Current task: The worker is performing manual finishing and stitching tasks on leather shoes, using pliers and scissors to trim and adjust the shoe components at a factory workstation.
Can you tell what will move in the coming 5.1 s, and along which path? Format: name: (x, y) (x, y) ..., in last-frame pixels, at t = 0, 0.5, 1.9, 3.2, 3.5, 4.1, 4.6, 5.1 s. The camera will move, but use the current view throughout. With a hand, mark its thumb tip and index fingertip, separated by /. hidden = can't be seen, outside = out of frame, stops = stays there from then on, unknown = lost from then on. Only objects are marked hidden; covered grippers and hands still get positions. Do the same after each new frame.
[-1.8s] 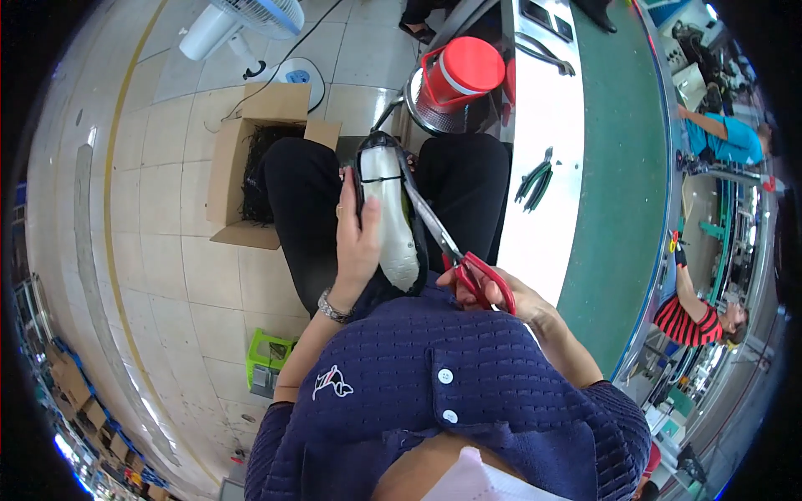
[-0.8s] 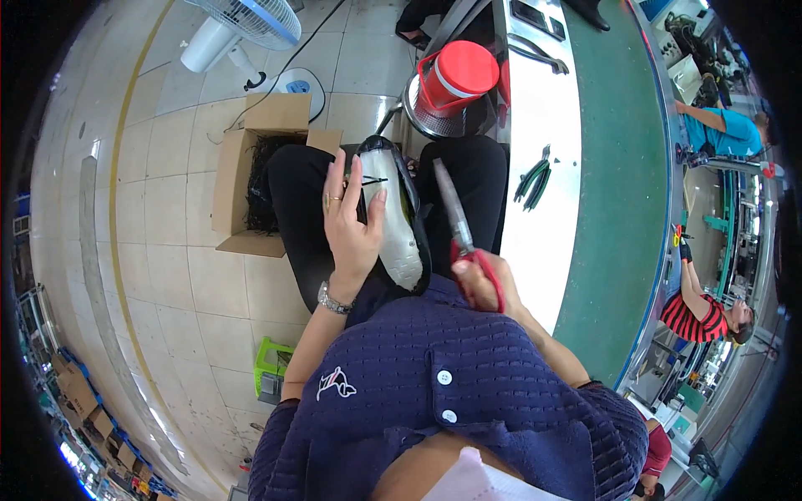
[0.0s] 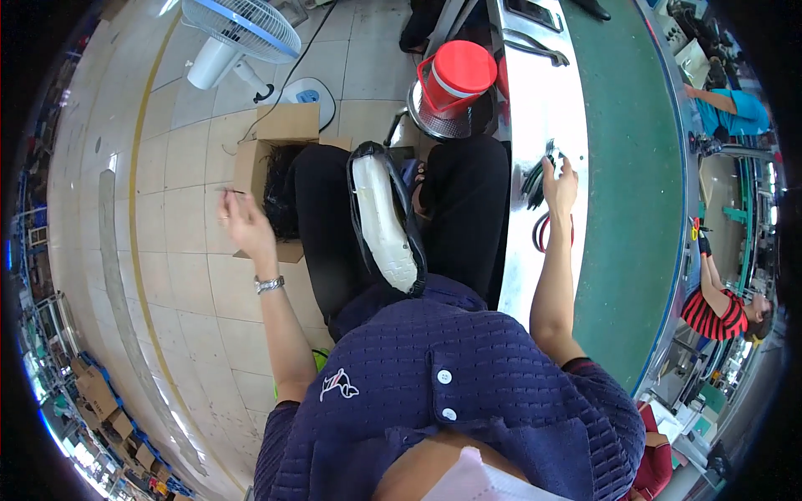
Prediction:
black ankle boot with white bottom: (385, 219) (427, 191) (430, 164) (430, 160) (430, 162) (437, 153) stops
green-handled lasting pliers: (540, 175) (556, 176) (505, 151) (481, 150) (470, 147) (447, 154) (439, 158) (418, 159)
left hand: (248, 196)/(234, 187) (468, 199)/(466, 167) (444, 188)/(447, 146) (447, 181)/(445, 144) (449, 181)/(445, 146) (419, 178)/(423, 145) (422, 174)/(422, 147) (399, 181)/(398, 144)
right hand: (546, 164)/(564, 162) (556, 164)/(557, 157) (507, 172)/(504, 121) (479, 162)/(481, 115) (475, 169)/(471, 119) (458, 174)/(446, 120) (454, 169)/(445, 118) (434, 177)/(429, 122)

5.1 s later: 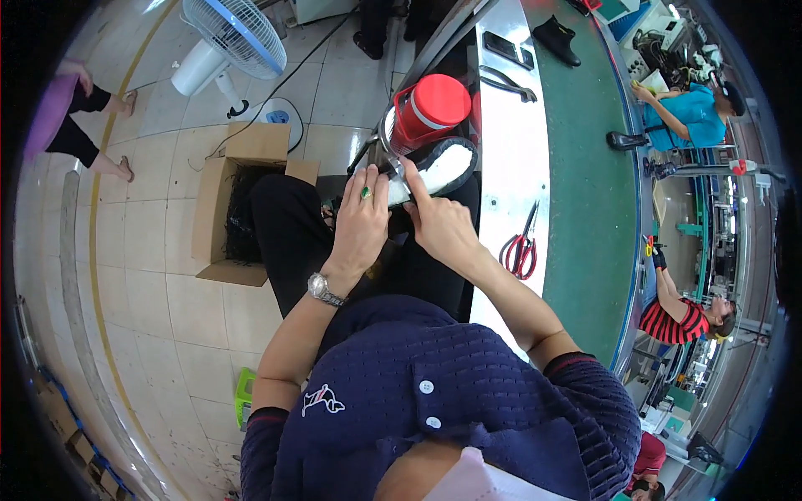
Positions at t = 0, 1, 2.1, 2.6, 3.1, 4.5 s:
black ankle boot with white bottom: (416, 179) (343, 236) (364, 245) (359, 246) (362, 245) (363, 241)
green-handled lasting pliers: (409, 185) (396, 241) (374, 240) (366, 199) (359, 243) (343, 260)
left hand: (378, 206)/(380, 170) (324, 237)/(317, 232) (355, 226)/(349, 202) (359, 236)/(349, 202) (358, 266)/(342, 211) (347, 266)/(340, 237)
right hand: (413, 203)/(414, 151) (399, 259)/(387, 218) (391, 257)/(346, 216) (385, 215)/(343, 183) (377, 255)/(343, 220) (391, 266)/(332, 239)

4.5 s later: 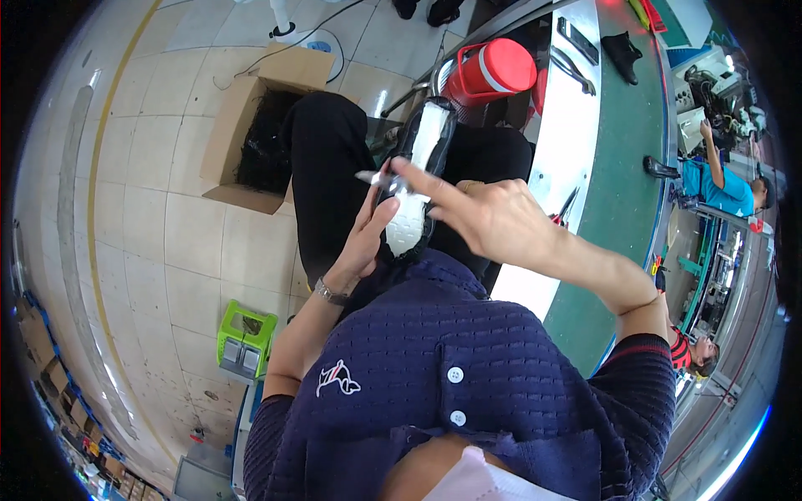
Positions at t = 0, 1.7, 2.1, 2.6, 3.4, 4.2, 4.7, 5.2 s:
black ankle boot with white bottom: (416, 179) (436, 174) (441, 180) (509, 147) (641, 209) (658, 214) (613, 172) (653, 227)
green-handled lasting pliers: (409, 190) (443, 186) (459, 185) (538, 213) (586, 265) (607, 256) (552, 211) (554, 215)
left hand: (396, 202)/(389, 170) (429, 222)/(401, 151) (425, 183)/(403, 149) (465, 214)/(451, 99) (550, 219)/(591, 152) (567, 222)/(617, 159) (543, 194)/(549, 156) (622, 221)/(632, 193)
right hand: (456, 210)/(406, 163) (464, 210)/(445, 156) (464, 213)/(458, 161) (552, 205)/(533, 204) (596, 247)/(573, 247) (606, 227)/(593, 262) (543, 218)/(553, 209) (592, 238)/(606, 231)

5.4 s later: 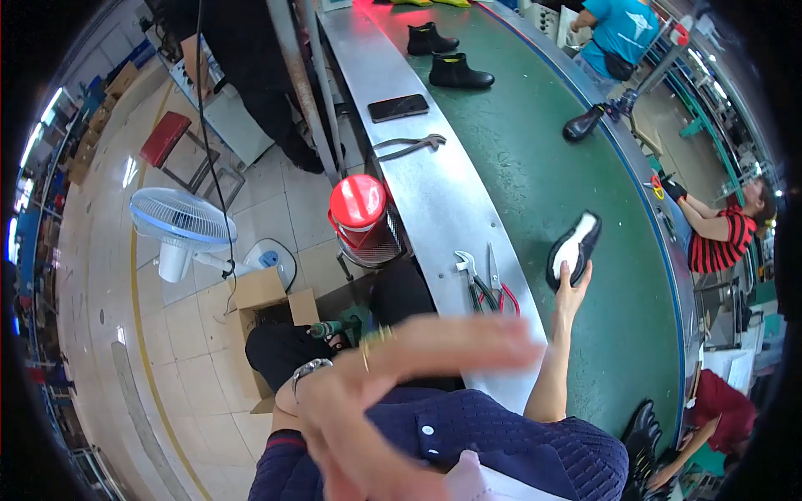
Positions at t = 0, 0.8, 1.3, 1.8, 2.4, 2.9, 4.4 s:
black ankle boot with white bottom: (574, 250) (573, 311) stops
black ankle boot with white bottom: (460, 71) (458, 84) (464, 86) (513, 145) (323, 352) (312, 347) (330, 369)
green-handled lasting pliers: (476, 282) (476, 282) (476, 282) (476, 282) (476, 282) (476, 282) (342, 338)
left hand: (425, 404)/(482, 357) (365, 331)/(359, 319) (316, 298)/(315, 271) (267, 477)/(282, 478) (377, 393)/(309, 309) (353, 386)/(298, 326) (304, 323)/(302, 308)
right hand: (558, 264)/(578, 258) (453, 82)/(458, 69) (465, 75)/(472, 71) (529, 99)/(537, 108) (352, 303)/(336, 245) (367, 379)/(329, 347) (329, 342)/(331, 313)

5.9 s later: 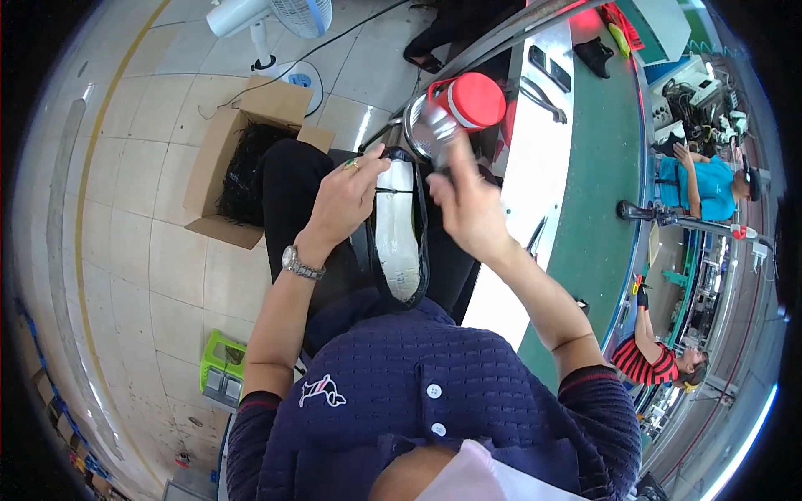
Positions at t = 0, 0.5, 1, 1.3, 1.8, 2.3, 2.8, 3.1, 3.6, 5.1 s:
black ankle boot with white bottom: (399, 228) (391, 230) (384, 228) (377, 230) (390, 230) (387, 229) (384, 226) (384, 226) (438, 185) (436, 179)
red-handled scissors: (533, 247) (533, 247) (533, 247) (521, 262) (460, 269) (456, 267) (524, 276) stops
green-handled lasting pliers: (442, 157) (427, 188) (511, 204) (511, 204) (511, 204) (511, 204) (511, 204) (510, 204) (529, 210) (499, 181)
thin black tie strap: (395, 190) (395, 190) (395, 190) (395, 190) (395, 190) (391, 191) (214, 183) hidden hidden hidden
left hand: (369, 176)/(381, 165) (366, 175)/(362, 150) (348, 182)/(384, 158) (344, 181)/(372, 148) (386, 219)/(346, 168) (383, 199)/(384, 183) (230, 162)/(231, 146) (268, 181)/(243, 150) (464, 185)/(465, 163) (442, 200)/(453, 161)
right hand: (424, 189)/(426, 133) (432, 203)/(432, 155) (511, 223)/(527, 213) (501, 279)/(511, 277) (481, 296)/(428, 294) (433, 282)/(434, 301) (513, 283)/(523, 282) (511, 199)/(530, 200) (520, 204)/(529, 187) (493, 183)/(504, 149)

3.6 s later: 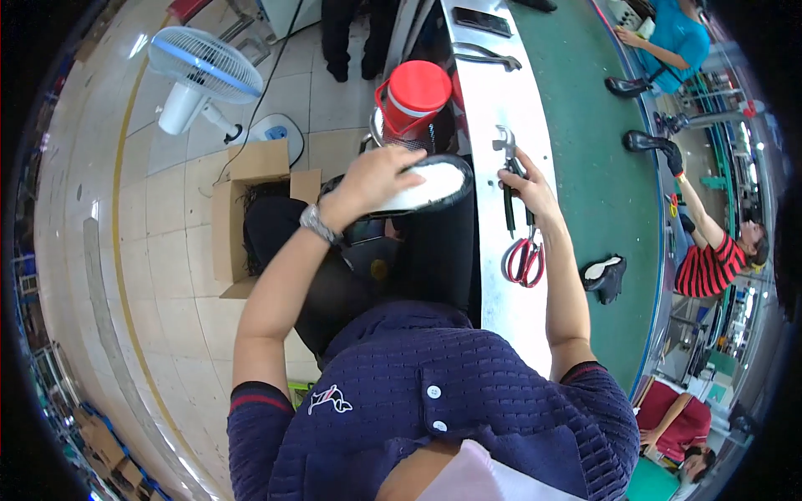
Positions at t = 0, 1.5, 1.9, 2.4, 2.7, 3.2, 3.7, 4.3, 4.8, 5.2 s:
black ankle boot with white bottom: (403, 188) (401, 182) (400, 182) (398, 179) (398, 178) (401, 170) (400, 167) (386, 230) (360, 248) (365, 247)
green-handled lasting pliers: (511, 175) (456, 161) (447, 150) (430, 164) (424, 162) (409, 177) (393, 183) (446, 222) (351, 263) (371, 275)
left hand: (423, 180)/(420, 156) (414, 201)/(405, 160) (415, 198)/(406, 161) (413, 195)/(403, 169) (384, 198)/(376, 158) (383, 198)/(377, 170) (368, 210)/(355, 171) (359, 246)/(331, 201) (331, 267)/(331, 261) (330, 250)/(341, 224)
right hand: (501, 172)/(509, 151) (453, 165)/(453, 126) (445, 172)/(444, 129) (435, 185)/(430, 139) (432, 182)/(426, 132) (415, 192)/(402, 147) (399, 194)/(389, 149) (444, 228)/(440, 191) (381, 280)/(349, 240) (398, 287)/(354, 255)

